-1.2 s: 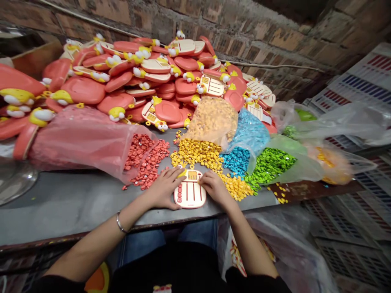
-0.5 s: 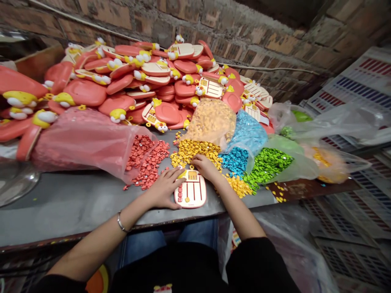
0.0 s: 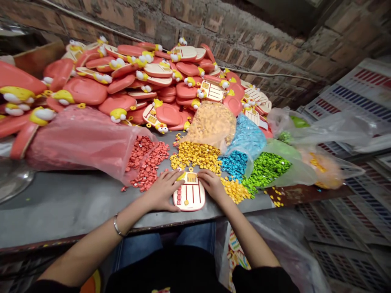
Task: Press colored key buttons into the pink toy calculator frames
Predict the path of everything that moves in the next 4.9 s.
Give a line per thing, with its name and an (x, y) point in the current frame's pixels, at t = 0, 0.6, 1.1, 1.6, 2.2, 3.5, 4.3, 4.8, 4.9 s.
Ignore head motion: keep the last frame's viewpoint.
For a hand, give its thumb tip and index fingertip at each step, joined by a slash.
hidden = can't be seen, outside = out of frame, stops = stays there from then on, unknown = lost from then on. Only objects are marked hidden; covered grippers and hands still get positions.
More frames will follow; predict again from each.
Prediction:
right hand: (200, 177)/(196, 177) (198, 184)/(194, 187) (189, 192)/(188, 194) (198, 168)/(196, 170) (199, 178)/(195, 177) (198, 164)/(196, 164) (199, 170)/(194, 169) (197, 173)/(194, 174) (199, 173)/(195, 173)

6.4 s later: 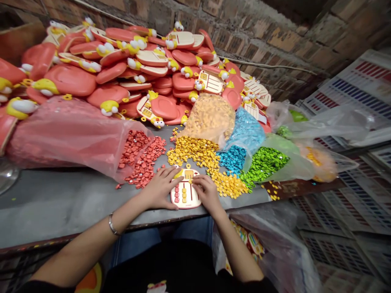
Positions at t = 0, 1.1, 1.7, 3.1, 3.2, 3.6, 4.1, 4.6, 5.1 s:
left hand: (176, 208)/(183, 178) (176, 208)/(186, 180) (180, 208)/(191, 177) (180, 208)/(190, 175) (181, 208)/(190, 174) (181, 206)/(192, 175) (179, 209)/(191, 182) (179, 209)/(192, 181) (180, 208)/(192, 179)
right hand: (193, 183)/(190, 183) (220, 165)/(216, 164) (198, 178)/(196, 181) (196, 173)/(193, 176) (196, 174)/(193, 177) (195, 181)/(192, 182) (225, 164)/(221, 163) (212, 172)/(209, 170) (196, 181)/(193, 183)

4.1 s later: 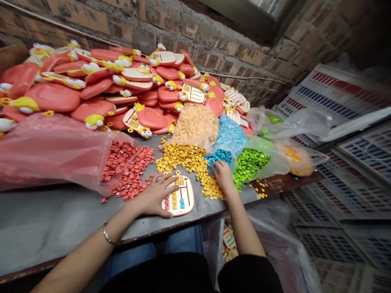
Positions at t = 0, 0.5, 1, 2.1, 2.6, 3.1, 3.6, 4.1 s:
right hand: (213, 168)/(210, 167) (200, 176)/(197, 174) (186, 186)/(183, 189) (218, 172)/(213, 169) (212, 172)/(207, 170) (185, 180)/(183, 182) (184, 187)/(180, 190) (223, 177)/(220, 176)

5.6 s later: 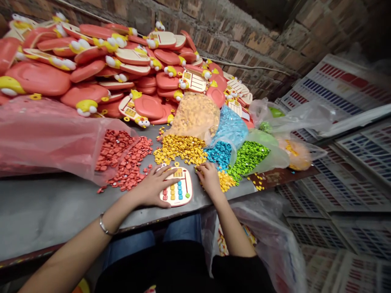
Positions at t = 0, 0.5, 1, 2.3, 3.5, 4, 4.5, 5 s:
right hand: (199, 170)/(196, 169) (197, 171)/(192, 173) (185, 177)/(181, 173) (188, 178)/(185, 168) (205, 170)/(203, 169) (187, 179)/(186, 183) (245, 179)/(244, 179) (187, 169)/(183, 171)

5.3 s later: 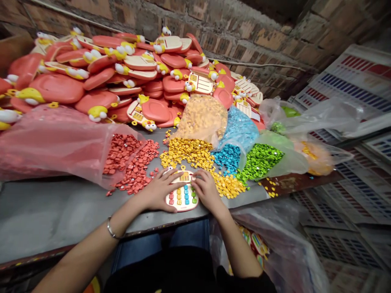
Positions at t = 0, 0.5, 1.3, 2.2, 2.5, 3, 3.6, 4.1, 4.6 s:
small yellow slider button: hidden hidden hidden (217, 180) (204, 182) (199, 181) (192, 174) (191, 172) (188, 171)
right hand: (192, 183)/(188, 184) (215, 176)/(212, 177) (216, 169)/(214, 168) (218, 182)/(215, 183) (208, 183)/(206, 185) (200, 182)/(198, 180) (192, 175)/(193, 175) (191, 175)/(193, 177) (191, 177)/(187, 171)

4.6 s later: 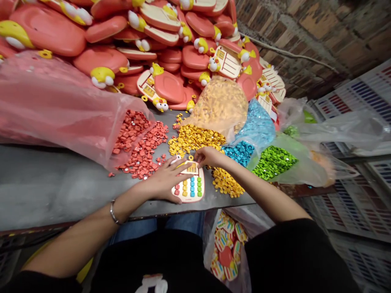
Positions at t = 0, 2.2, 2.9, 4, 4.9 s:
pink toy calculator frame: (168, 88) (168, 88) (169, 85) (183, 192) (186, 188)
left hand: (182, 201)/(194, 176) (169, 180)/(173, 169) (165, 167)/(165, 163) (150, 151)/(157, 148) (175, 207)/(181, 181)
right hand: (198, 169)/(195, 162) (265, 186)/(267, 173) (173, 97)/(172, 91) (163, 158)/(159, 159) (198, 164)/(195, 165)

